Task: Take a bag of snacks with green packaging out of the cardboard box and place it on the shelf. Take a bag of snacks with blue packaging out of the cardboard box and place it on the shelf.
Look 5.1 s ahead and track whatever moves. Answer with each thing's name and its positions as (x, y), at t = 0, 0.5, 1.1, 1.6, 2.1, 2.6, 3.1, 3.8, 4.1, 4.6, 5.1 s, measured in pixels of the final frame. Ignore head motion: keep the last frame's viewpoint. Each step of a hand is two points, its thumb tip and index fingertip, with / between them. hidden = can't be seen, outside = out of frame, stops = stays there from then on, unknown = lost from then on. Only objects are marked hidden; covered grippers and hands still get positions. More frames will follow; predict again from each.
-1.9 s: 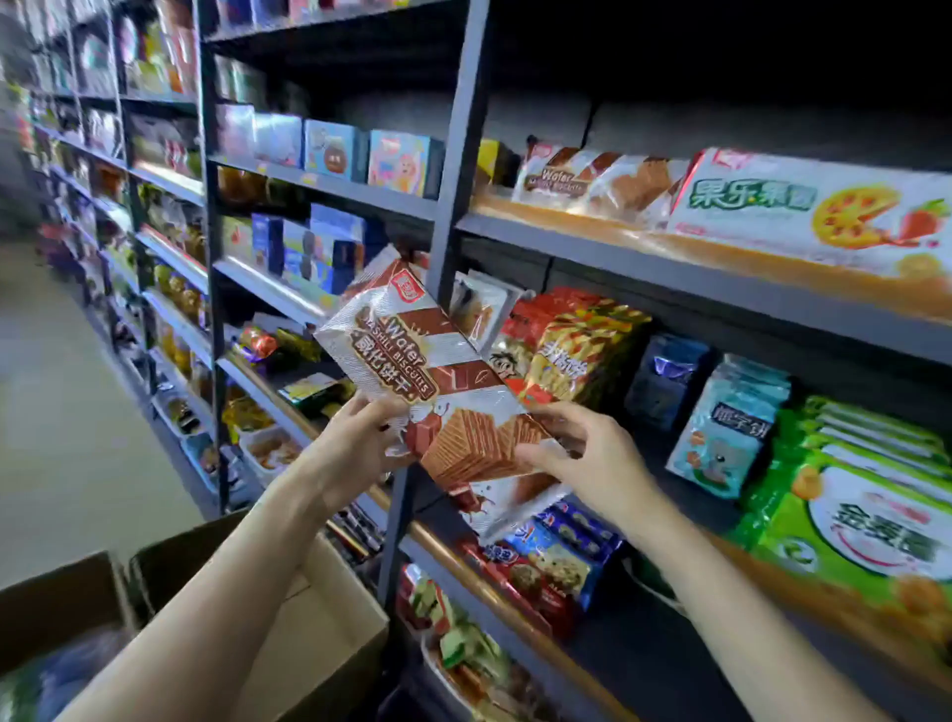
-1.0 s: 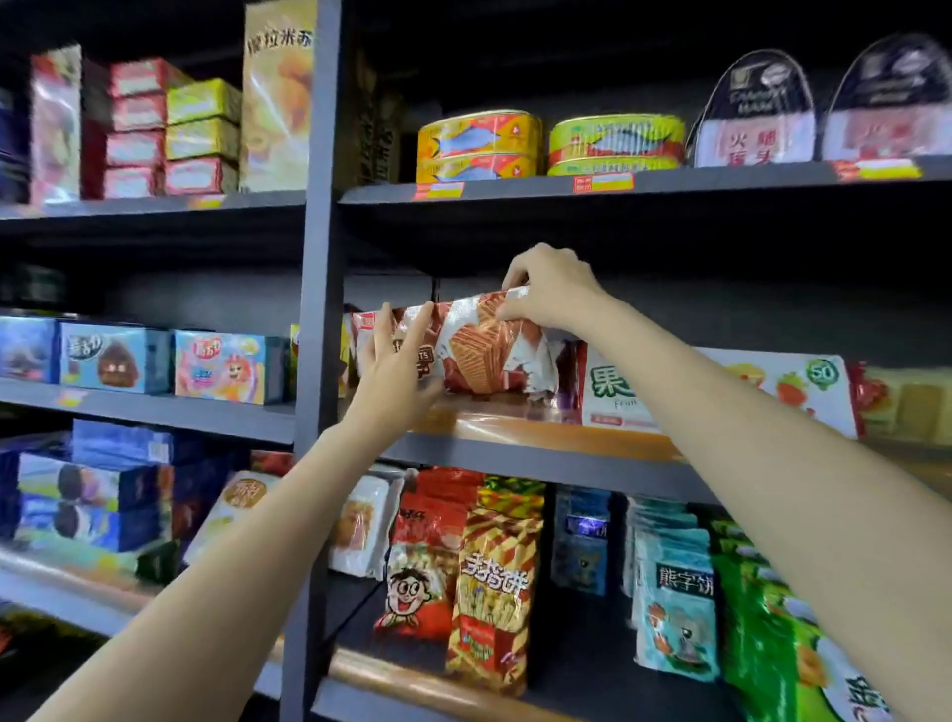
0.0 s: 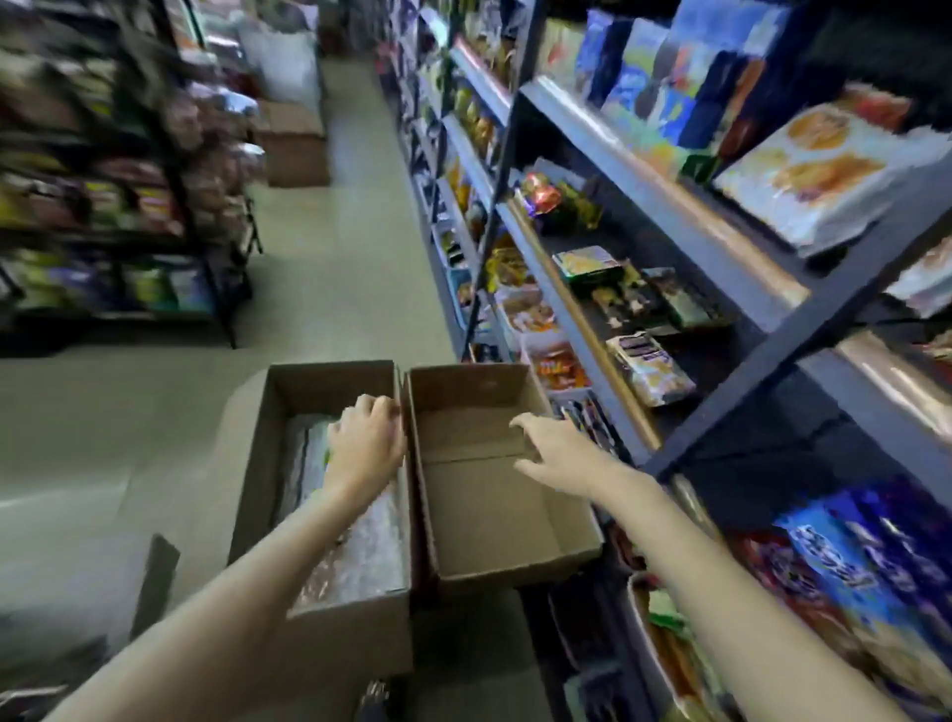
green wafer biscuit pack: (312, 459) (296, 453) (317, 434) (599, 406) outside outside outside outside stops
small blue biscuit bag: hidden (344, 446) (344, 446) (344, 446) (344, 446) (344, 446) (344, 446) (344, 446) (344, 446) (341, 451) (352, 418)
left hand: (398, 426)/(391, 413) (260, 495)/(261, 467) (326, 415)/(310, 443) (549, 396)/(504, 390) unknown
right hand: (512, 460)/(509, 423) (307, 496)/(328, 480) (341, 466)/(356, 458) (652, 447)/(632, 455) unknown

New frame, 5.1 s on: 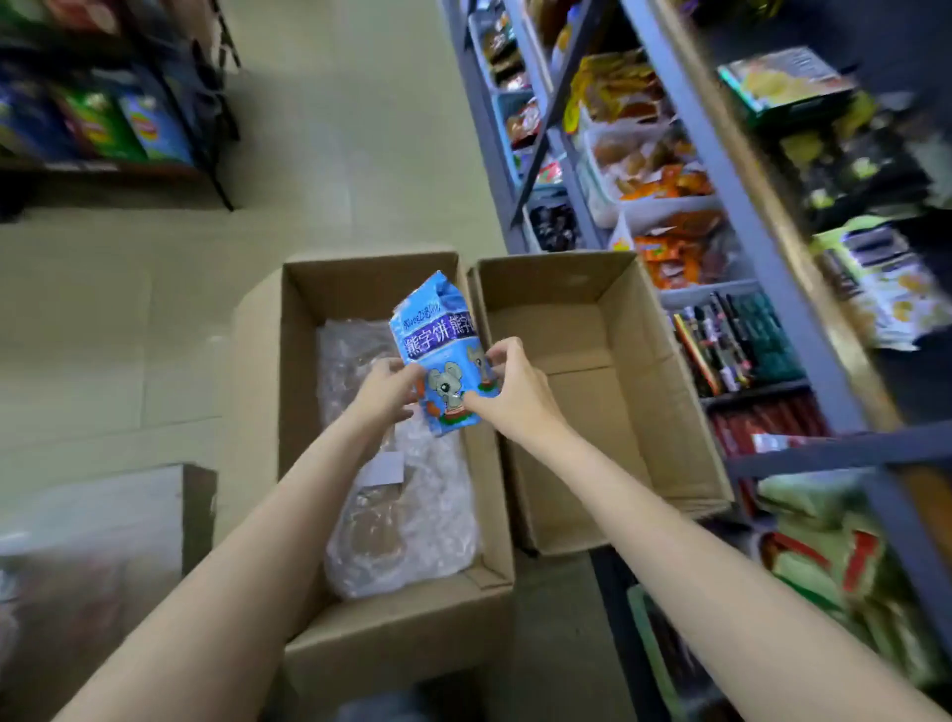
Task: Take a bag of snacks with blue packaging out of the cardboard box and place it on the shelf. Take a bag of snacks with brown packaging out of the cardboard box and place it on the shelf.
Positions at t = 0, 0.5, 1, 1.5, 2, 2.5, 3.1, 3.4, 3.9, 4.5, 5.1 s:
small blue biscuit bag: (443, 354) outside hidden hidden hidden hidden hidden hidden hidden hidden hidden

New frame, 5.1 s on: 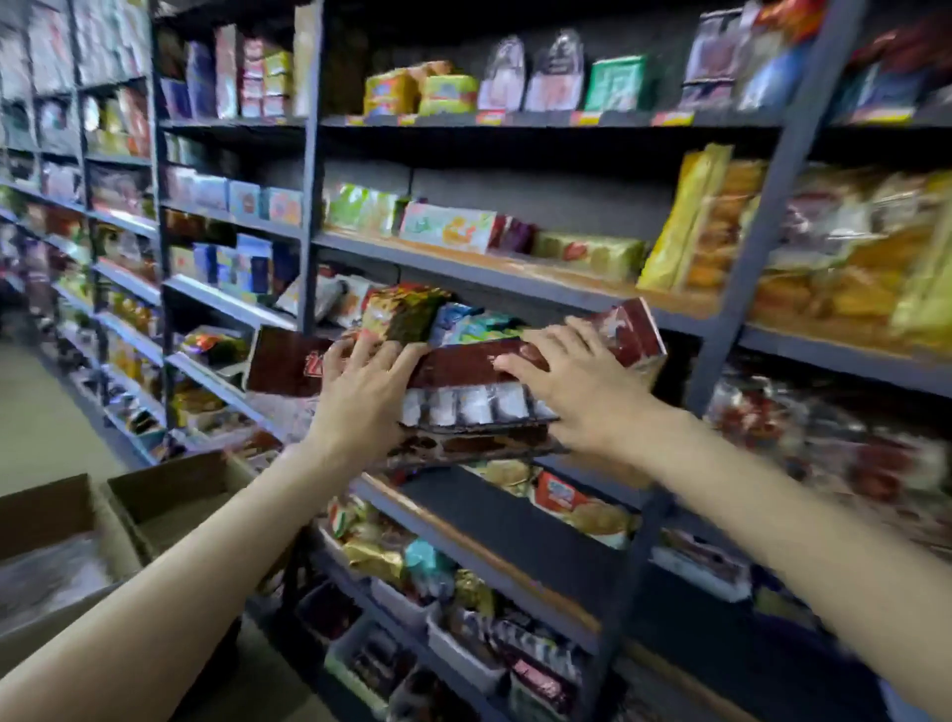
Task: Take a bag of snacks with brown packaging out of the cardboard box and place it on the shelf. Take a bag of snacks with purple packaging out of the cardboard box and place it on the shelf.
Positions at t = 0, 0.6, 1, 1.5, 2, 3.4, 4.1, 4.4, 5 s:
large brown chocolate pie bag: (454, 390) outside outside outside outside outside hidden hidden hidden
left hand: (404, 423)/(421, 341) outside outside outside outside (668, 423)/(662, 387) outside outside outside
right hand: (567, 419)/(507, 354) outside outside outside outside (754, 369)/(744, 341) outside outside outside

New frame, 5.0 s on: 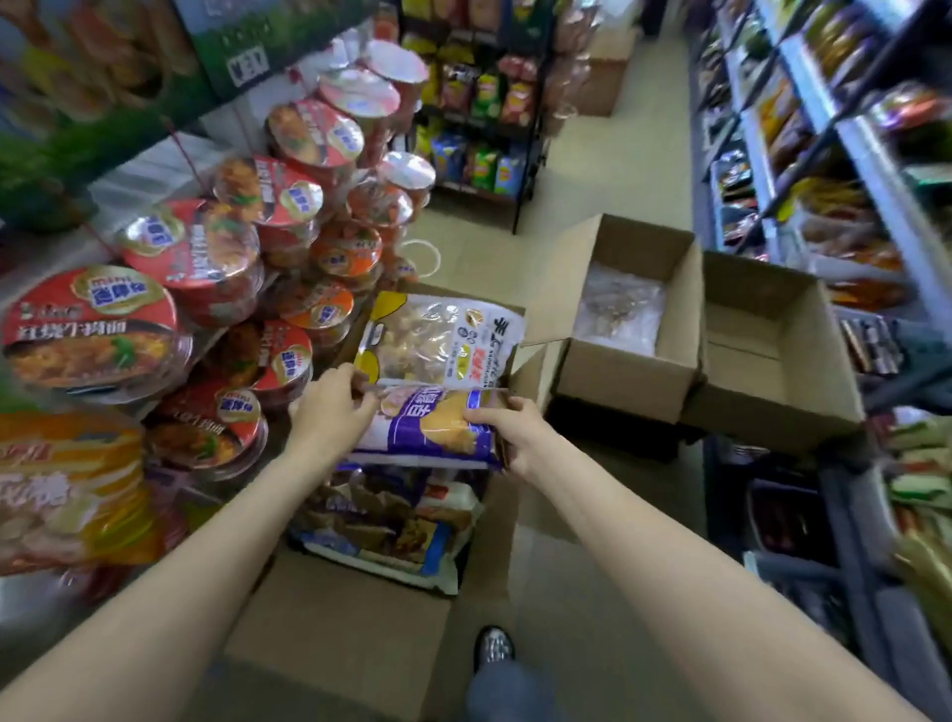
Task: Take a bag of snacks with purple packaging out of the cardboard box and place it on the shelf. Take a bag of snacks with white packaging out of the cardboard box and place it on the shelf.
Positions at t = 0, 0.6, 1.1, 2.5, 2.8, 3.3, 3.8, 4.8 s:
purple breakfast biscuit bag: (424, 423) outside hidden hidden hidden hidden hidden hidden
purple breakfast biscuit bag: (361, 494) (361, 494) (361, 494) (361, 494) (361, 494) (361, 494) (361, 494) (397, 470)
left hand: (371, 389)/(361, 379) outside unknown
right hand: (454, 413)/(497, 401) outside unknown

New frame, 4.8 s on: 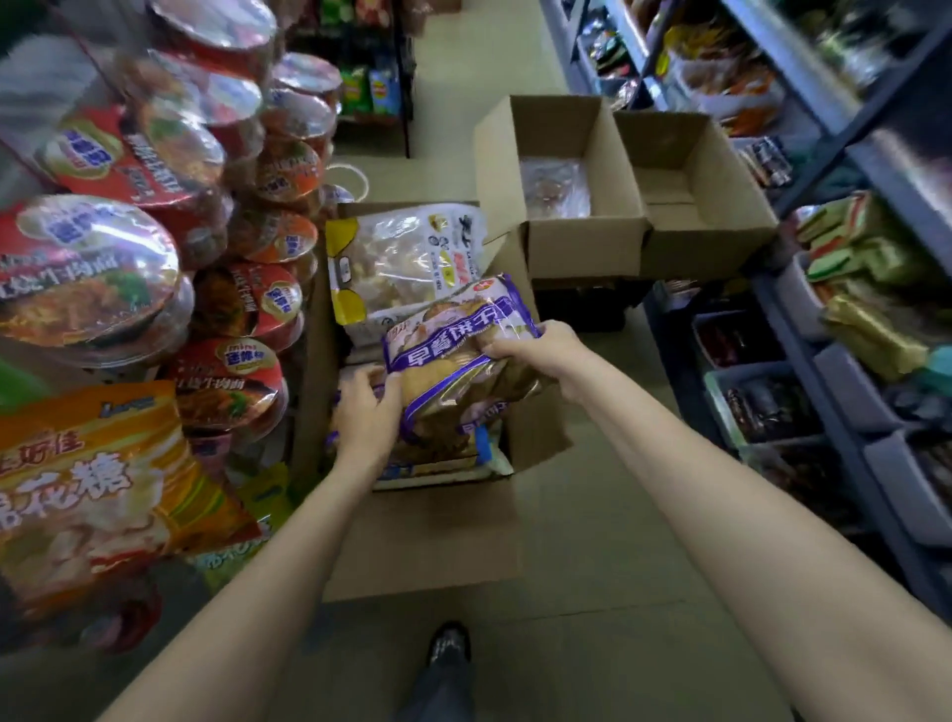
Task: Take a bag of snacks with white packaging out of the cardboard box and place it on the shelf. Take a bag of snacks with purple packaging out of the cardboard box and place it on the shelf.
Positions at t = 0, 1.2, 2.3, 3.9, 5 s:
purple breakfast biscuit bag: (458, 354) outside outside stops
white baked roll snack bag: (405, 262) hidden hidden (417, 214) hidden
left hand: (398, 369)/(389, 366) outside outside (370, 270)/(358, 245) outside
right hand: (482, 346)/(513, 337) outside outside (456, 224)/(449, 230) unknown

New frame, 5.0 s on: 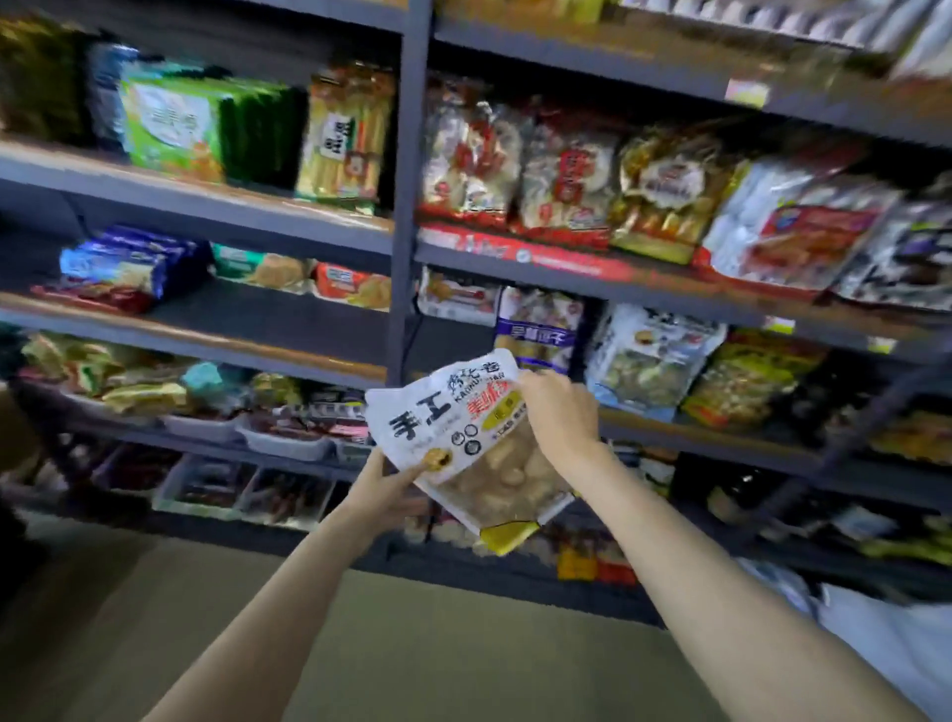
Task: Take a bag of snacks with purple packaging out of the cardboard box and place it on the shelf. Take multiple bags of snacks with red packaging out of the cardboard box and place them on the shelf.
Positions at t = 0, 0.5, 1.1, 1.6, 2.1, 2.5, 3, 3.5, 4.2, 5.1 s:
white baked roll snack bag: (473, 447) (734, 382) (690, 346) (677, 347) (677, 353) (691, 355) (692, 354) hidden hidden hidden
left hand: (434, 466)/(422, 443) (683, 414)/(635, 386) (650, 349)/(626, 337) (642, 359)/(607, 352) (636, 363)/(603, 352) (633, 372)/(601, 364) (490, 451)/(471, 438) outside outside outside
right hand: (537, 393)/(520, 398) (764, 393)/(756, 392) (718, 340)/(713, 337) (679, 372)/(693, 379) (687, 375)/(687, 390) (703, 385)/(718, 394) (558, 413)/(553, 418) outside outside outside

